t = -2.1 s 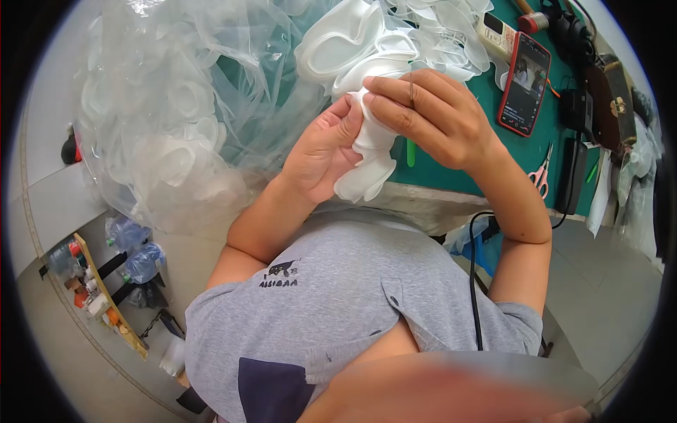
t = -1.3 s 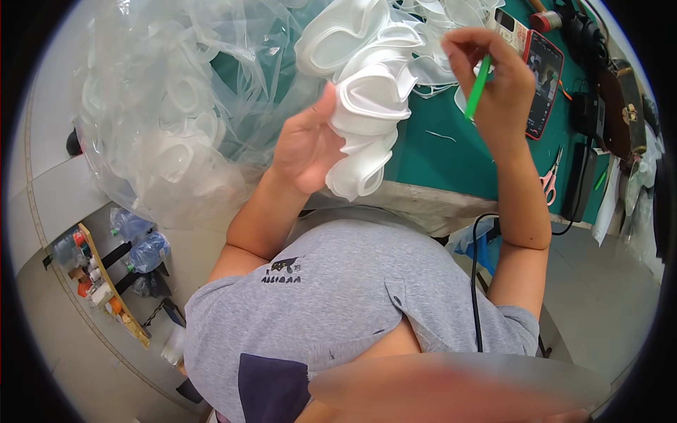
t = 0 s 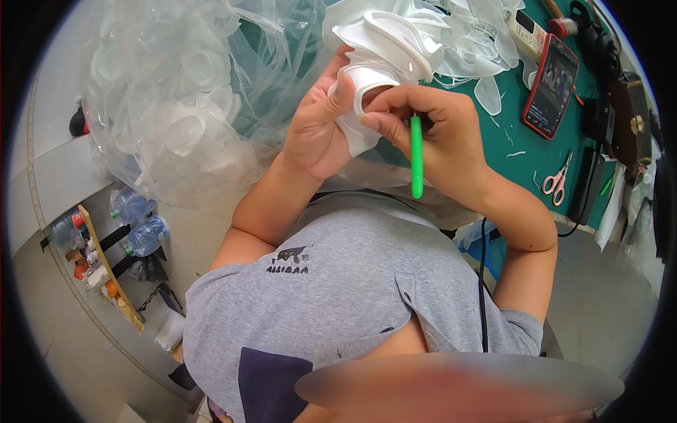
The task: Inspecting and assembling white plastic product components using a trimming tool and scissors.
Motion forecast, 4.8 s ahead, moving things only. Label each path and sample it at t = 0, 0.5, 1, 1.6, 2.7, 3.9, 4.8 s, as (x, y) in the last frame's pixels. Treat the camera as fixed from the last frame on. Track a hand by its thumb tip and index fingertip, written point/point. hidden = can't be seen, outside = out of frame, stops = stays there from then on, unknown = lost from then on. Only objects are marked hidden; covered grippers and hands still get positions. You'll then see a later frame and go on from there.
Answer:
white molded mask frames: (379, 66) (396, 80) (401, 85) (404, 86) (397, 82) (377, 67) (387, 81)
green-handled trimming tool: (416, 146) (441, 166) (498, 149) (435, 162) (434, 153) (526, 98) (467, 97)
left hand: (343, 70)/(365, 43) (369, 96)/(398, 95) (374, 86)/(392, 90) (391, 96)/(411, 101) (390, 91)/(414, 93) (338, 81)/(370, 62) (334, 92)/(370, 88)
right hand: (370, 124)/(375, 110) (398, 135)/(402, 127) (467, 92)/(468, 84) (431, 120)/(407, 96) (429, 107)/(400, 85) (491, 67)/(499, 53) (444, 70)/(447, 57)

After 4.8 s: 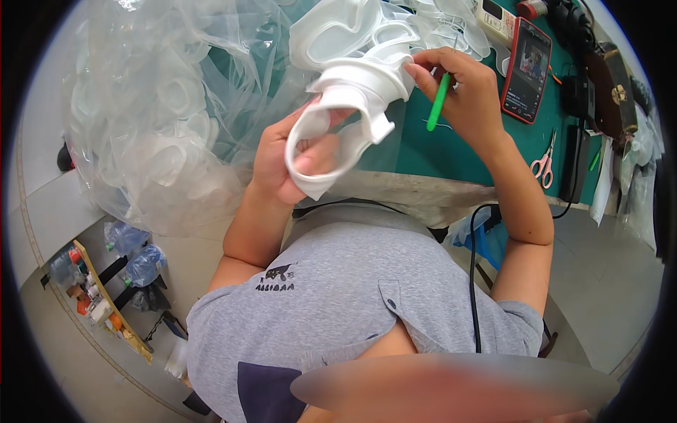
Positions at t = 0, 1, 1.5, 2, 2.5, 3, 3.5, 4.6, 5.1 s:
white molded mask frames: (358, 90) (358, 89) (361, 96) (362, 92) (373, 87) (372, 93) (366, 93) (368, 87) (365, 86)
green-handled trimming tool: (440, 95) (484, 81) (452, 124) (416, 173) (425, 160) (449, 158) (414, 180) (457, 114) (478, 89)
left hand: (306, 108)/(341, 99) (306, 104)/(338, 82) (348, 122)/(355, 93) (354, 132)/(353, 100) (335, 111)/(349, 84) (356, 112)/(366, 95) (355, 114)/(360, 96) (338, 114)/(345, 99) (279, 83)/(351, 68)
right hand: (414, 71)/(416, 57) (464, 57)/(468, 43) (406, 134)/(404, 118) (394, 132)/(387, 118) (393, 134)/(390, 125) (402, 137)/(404, 119) (385, 141)/(383, 129) (413, 98)/(410, 89) (465, 87)/(439, 89)

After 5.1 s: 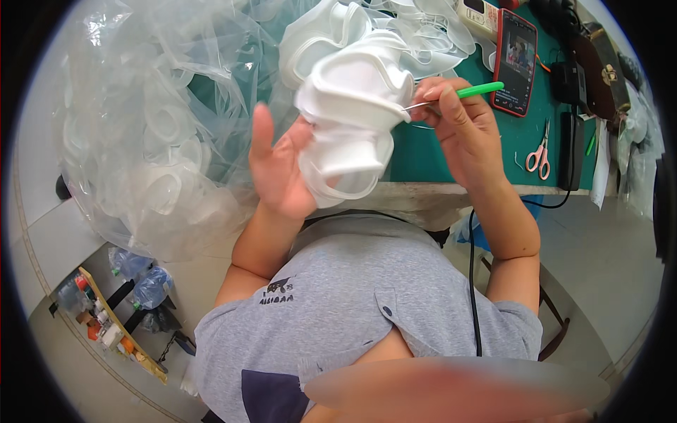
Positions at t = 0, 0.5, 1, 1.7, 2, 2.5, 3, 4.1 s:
white molded mask frames: (352, 100) (340, 107) (327, 111) (306, 114) (302, 118) (307, 114) (302, 97) (303, 124)
green-handled trimming tool: (468, 92) (430, 88) (462, 80) (456, 110) (442, 133) (423, 179) outside (469, 27)
left hand: (265, 106)/(337, 83) (368, 143)/(319, 87) (287, 101)/(357, 63) (311, 148)/(292, 103) (290, 147)/(282, 104) (327, 141)/(312, 105) (239, 201)/(257, 129) (298, 160)/(285, 60)
right hand: (454, 91)/(428, 95) (424, 91)/(392, 107) (451, 81)/(416, 83) (404, 119)/(392, 111) (382, 145)/(379, 130) (369, 143)/(366, 131) outside (446, 13)/(446, 6)

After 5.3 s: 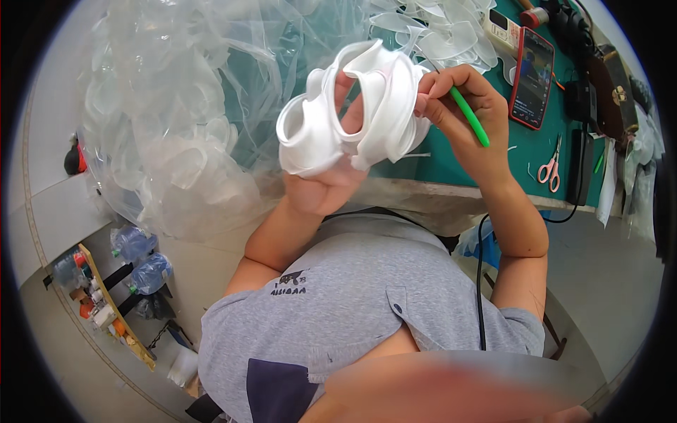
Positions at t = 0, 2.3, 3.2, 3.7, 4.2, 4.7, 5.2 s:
white molded mask frames: (360, 108) (352, 111) (339, 100) (353, 112) (337, 122) (333, 122) (346, 120)
green-handled trimming tool: (465, 110) (452, 167) (537, 41) (450, 89) (475, 135) (499, 71) (507, 75)
left hand: (303, 133)/(337, 67) (360, 148)/(333, 82) (326, 153)/(300, 89) (336, 163)/(365, 100) (364, 174)/(350, 57) (345, 178)/(332, 61) (320, 178)/(321, 57)
right hand: (419, 104)/(432, 94) (401, 163)/(395, 144) (505, 29)/(500, 25) (426, 77)/(423, 66) (441, 105)/(447, 98) (470, 48)/(469, 37) (478, 53)/(493, 61)

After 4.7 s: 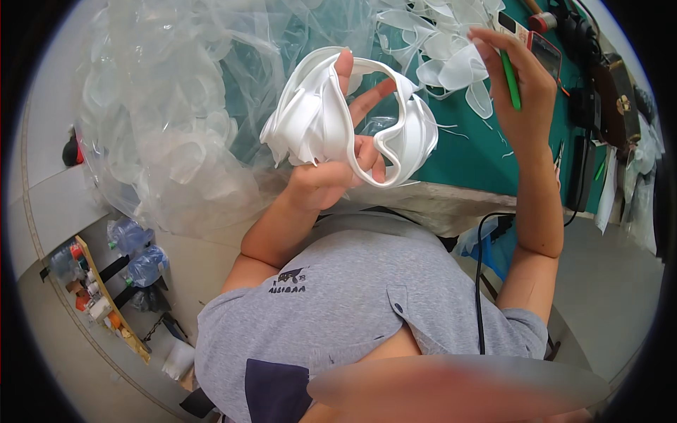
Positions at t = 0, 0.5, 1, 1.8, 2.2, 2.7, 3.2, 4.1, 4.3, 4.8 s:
white molded mask frames: (338, 118) (351, 118) (333, 114) (329, 114) (331, 113) (356, 101) (358, 108) (349, 102) (332, 118) (339, 113)
green-handled trimming tool: (509, 74) (516, 79) (528, 59) (583, 51) (446, 141) (451, 131) (497, 151) (554, 38) (509, 41) (446, 159)
translucent plastic scrap: hidden hidden hidden hidden hidden hidden hidden (484, 49) (429, 90) (405, 137)
left hand: (349, 177)/(338, 55) (324, 176)/(327, 51) (312, 158)/(295, 47) (295, 158)/(297, 47) (315, 149)/(317, 51) (363, 139)/(362, 88) (401, 145)/(384, 110) (346, 176)/(335, 112) (316, 154)/(326, 61) (367, 149)/(357, 53)
right hand: (481, 50)/(480, 38) (487, 54)/(502, 63) (481, 39)/(503, 41) (549, 26)/(554, 35) (419, 117)/(428, 111) (413, 106)/(435, 96) (448, 151)/(448, 138) (518, 24)/(517, 25) (491, 45)/(474, 45) (416, 147)/(417, 133)

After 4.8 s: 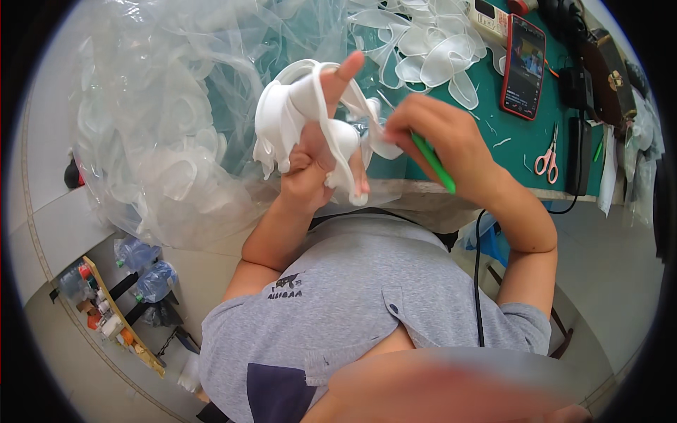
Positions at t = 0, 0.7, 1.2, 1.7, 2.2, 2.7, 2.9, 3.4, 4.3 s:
white molded mask frames: (315, 122) (318, 133) (329, 140) (349, 145) (374, 143) (370, 144) (364, 149) (377, 161) (370, 165)
green-handled trimming tool: (428, 155) (476, 62) (442, 128) (504, 132) (566, 227) (568, 206) (573, 206) (553, 164) (436, 165)
translucent plastic scrap: (383, 137) (442, 55) (435, 62) hidden hidden hidden hidden hidden hidden
left hand: (344, 154)/(323, 61) (349, 156)/(336, 72) (349, 194)/(368, 101) (356, 260)/(375, 246) (313, 99)/(305, 81) (314, 91)/(298, 77) (312, 96)/(304, 88) (328, 149)/(316, 134) (361, 151)/(354, 138)
right hand: (397, 146)/(395, 132) (451, 39)/(447, 30) (416, 119)/(419, 120) (483, 115)/(487, 116) (565, 208)/(561, 202) (567, 183)/(562, 155) (568, 185)/(561, 160) (524, 134)/(524, 119) (397, 140)/(395, 132)

